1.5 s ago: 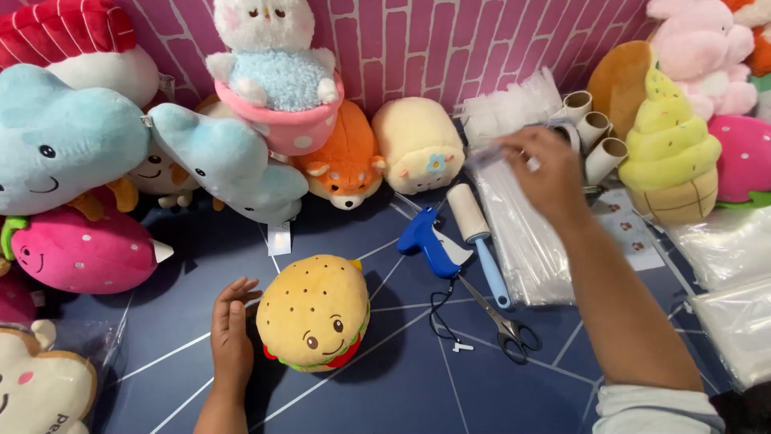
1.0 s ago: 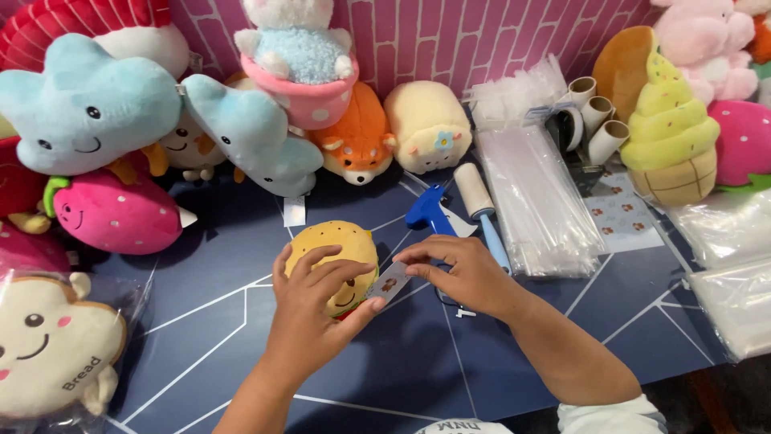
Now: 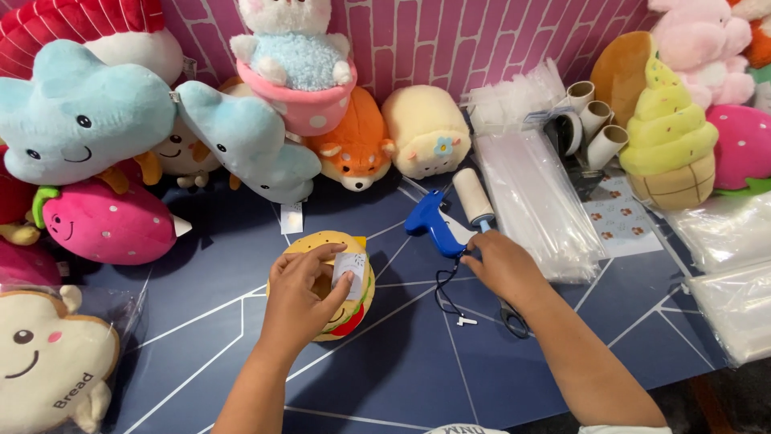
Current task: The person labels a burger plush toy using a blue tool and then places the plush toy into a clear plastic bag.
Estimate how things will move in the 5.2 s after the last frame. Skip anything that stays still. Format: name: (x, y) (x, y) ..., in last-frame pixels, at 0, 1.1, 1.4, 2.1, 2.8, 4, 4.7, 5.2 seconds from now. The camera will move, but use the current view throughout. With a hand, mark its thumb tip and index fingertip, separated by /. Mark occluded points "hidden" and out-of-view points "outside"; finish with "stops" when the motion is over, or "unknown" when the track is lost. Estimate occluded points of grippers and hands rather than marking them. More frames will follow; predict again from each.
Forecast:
burger plush toy: (325, 285) (325, 285) (325, 285) (325, 285) (325, 285) (307, 338) (306, 336) (323, 327)
blue tagging gun: (436, 223) (434, 220) (427, 216) (439, 259) (415, 268) (408, 281) (422, 290) (421, 290)
small printed paper tag: (349, 275) (341, 274) (345, 275) (354, 255) (363, 259) (363, 279) hidden hidden
left hand: (349, 277)/(342, 253) (343, 279)/(337, 251) (345, 276)/(338, 254) (353, 258)/(345, 246) (364, 269)/(360, 252) (330, 268)/(320, 283) (301, 278)/(301, 292) (331, 270)/(331, 273)
right hand: (467, 261)/(471, 251) (447, 248)/(451, 229) (429, 238)/(439, 206) (421, 274)/(397, 249) (390, 283)/(376, 271) (380, 298)/(370, 287) (399, 310)/(383, 297) (399, 309)/(385, 294)

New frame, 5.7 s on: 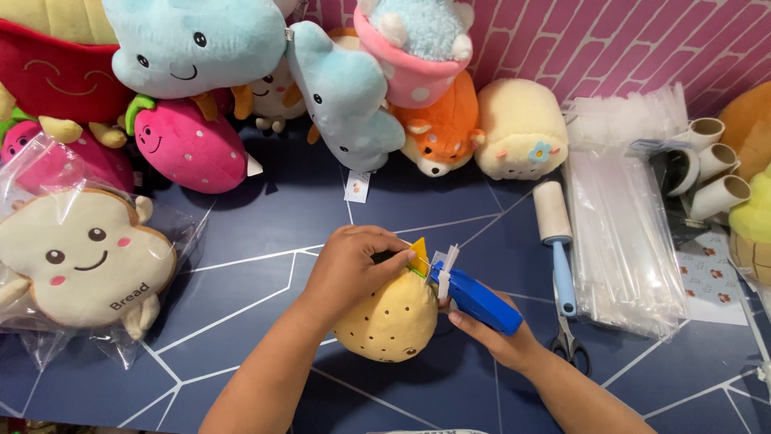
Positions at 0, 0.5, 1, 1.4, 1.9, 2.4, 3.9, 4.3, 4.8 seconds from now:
burger plush toy: (385, 312) (382, 308) (380, 303) (382, 305) (377, 303) (378, 302) (370, 299) (361, 285) (359, 285)
blue tagging gun: (473, 300) (461, 298) (452, 283) (447, 280) (435, 280) (435, 279) (468, 270) (556, 243) (489, 247)
small printed paper tag: (431, 270) (428, 265) (418, 247) (424, 241) (422, 241) (424, 239) (413, 238) (388, 215) (388, 216)
left hand: (413, 254)/(415, 256) (414, 255)/(420, 251) (404, 241)/(412, 237) (403, 240)/(409, 237) (397, 238)/(402, 236) (397, 234)/(402, 232) (394, 245)/(391, 237) (368, 225)/(365, 222) (371, 221)/(366, 225)
right hand: (450, 316)/(440, 299) (436, 306)/(432, 277) (429, 290)/(431, 287) (431, 283)/(430, 284) (426, 281)/(419, 267) (427, 280)/(423, 267) (445, 286)/(433, 276) (525, 250)/(513, 246) (490, 267)/(509, 236)

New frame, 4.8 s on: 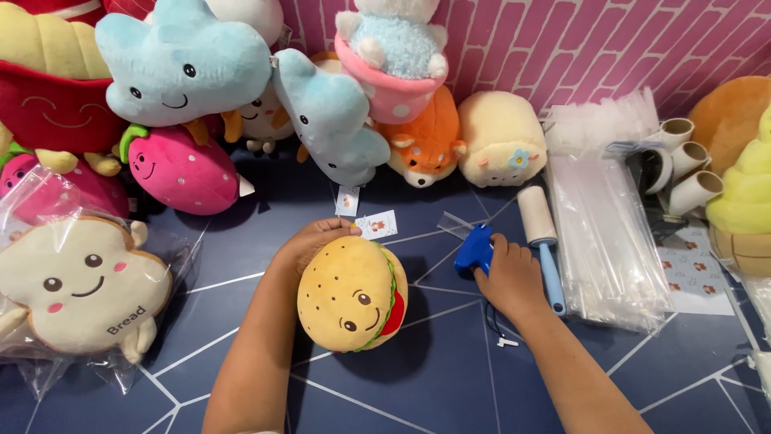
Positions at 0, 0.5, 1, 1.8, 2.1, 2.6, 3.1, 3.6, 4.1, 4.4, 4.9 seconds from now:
burger plush toy: (352, 293) (372, 296) (378, 286) (371, 265) (368, 260) (383, 255) (380, 261) (384, 266) (385, 270) (384, 270) (361, 263)
small printed paper tag: (377, 225) (394, 230) hidden hidden hidden hidden hidden hidden hidden hidden hidden
left hand: (361, 230)/(357, 235) (377, 237)/(378, 232) (349, 327)/(356, 221) (330, 267)/(346, 231) (311, 257)/(316, 229) (381, 320)/(329, 231) (369, 312)/(332, 241) (362, 294)/(339, 243) (370, 322)/(335, 245) (360, 318)/(328, 246) (345, 299)/(311, 239)
right hand: (480, 270)/(496, 238) (417, 334)/(419, 241) (395, 344)/(421, 244) (400, 308)/(419, 242) (398, 302)/(420, 244) (414, 288)/(433, 252) (413, 295)/(429, 259) (408, 292)/(431, 242) (401, 307)/(426, 243) (402, 310)/(426, 242) (448, 275)/(471, 237)

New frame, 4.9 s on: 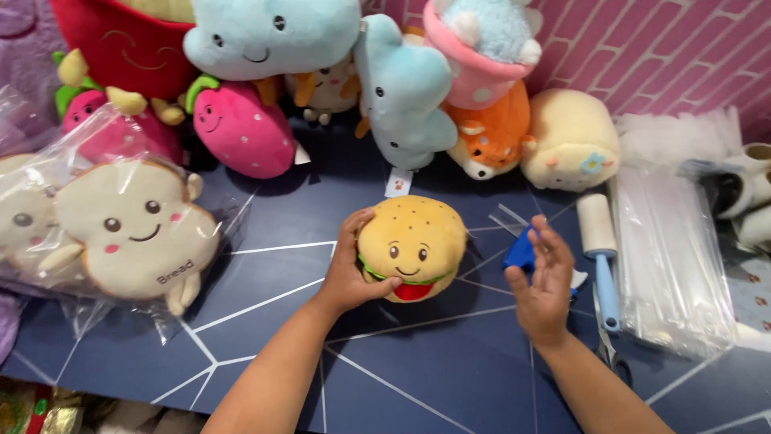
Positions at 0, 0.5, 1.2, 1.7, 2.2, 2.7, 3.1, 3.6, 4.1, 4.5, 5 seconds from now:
long clear plastic bag: (670, 256) (670, 256) (670, 256) (670, 256) (670, 256) (677, 241) outside (556, 238) (552, 264) (497, 241) (467, 199)
left hand: (399, 280)/(371, 214) (399, 298)/(371, 219) (303, 217)/(308, 206) (321, 219)/(317, 210) (333, 221)/(331, 212) (334, 220)/(332, 211) (321, 224)/(312, 211) (489, 254)/(479, 207) (470, 220)/(477, 207) (420, 216)/(406, 172) (309, 191)/(288, 170)
right hand: (512, 271)/(543, 235) (691, 299)/(705, 287) (599, 380)/(596, 364) (639, 361)/(632, 351) (657, 238)/(684, 230) (725, 230)/(737, 223) outside (622, 252)/(606, 206) (555, 219)/(461, 236) (564, 217)/(552, 201) (604, 202)/(613, 171)

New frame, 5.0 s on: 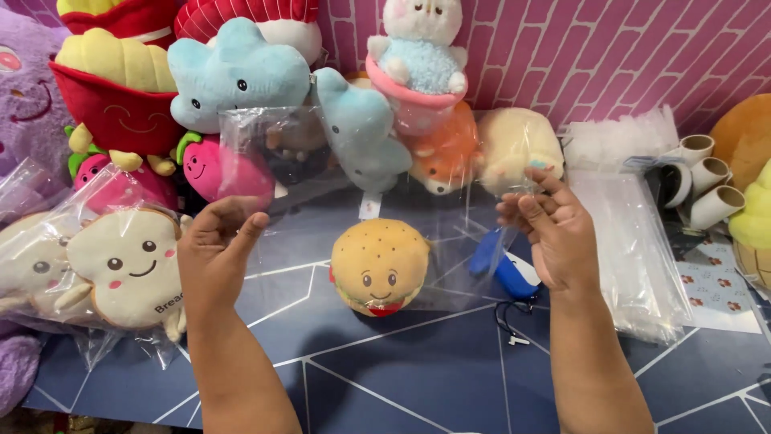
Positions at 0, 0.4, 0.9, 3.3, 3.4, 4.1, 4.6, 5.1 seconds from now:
long clear plastic bag: (392, 207) (396, 212) (271, 217) hidden hidden hidden hidden hidden
clear plastic bag: hidden hidden hidden hidden hidden (249, 315) (278, 289) (242, 346)
left hand: (266, 215)/(249, 200) (247, 203)/(250, 195) (140, 232)/(135, 235) outside outside (241, 319)/(182, 320) (159, 318)/(118, 309) (82, 345)/(32, 347)
right hand: (525, 200)/(533, 172) (537, 204)/(567, 178) (444, 235)/(452, 194) (345, 376)/(343, 375) (345, 376)/(344, 375) (344, 372)/(342, 314) (375, 244)/(383, 225) (388, 308)/(371, 234)

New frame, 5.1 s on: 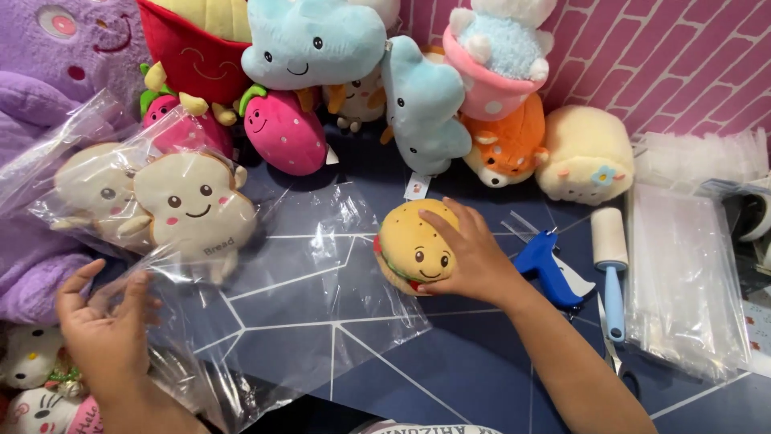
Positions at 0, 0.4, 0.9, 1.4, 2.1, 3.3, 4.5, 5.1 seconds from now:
burger plush toy: (418, 246) (511, 216) (514, 247) (651, 240) (690, 249) (693, 257) (490, 334) (470, 329)
clear plastic bag: (279, 301) (320, 263) (254, 295) (382, 313) (342, 285) (399, 321) (374, 263) (398, 251)
left hand: (142, 273)/(99, 267) (234, 260)/(215, 240) (211, 278)/(156, 267) (459, 313)/(462, 252) (427, 287)/(421, 290) (268, 317)/(290, 295) (375, 346)/(369, 349) (426, 298)/(426, 292)
right hand: (425, 292)/(421, 216) (506, 259)/(569, 182) (503, 300)/(557, 218) (618, 292)/(750, 216) (649, 303)/outside (662, 325)/(697, 264) (493, 392)/(501, 298) (454, 387)/(481, 317)

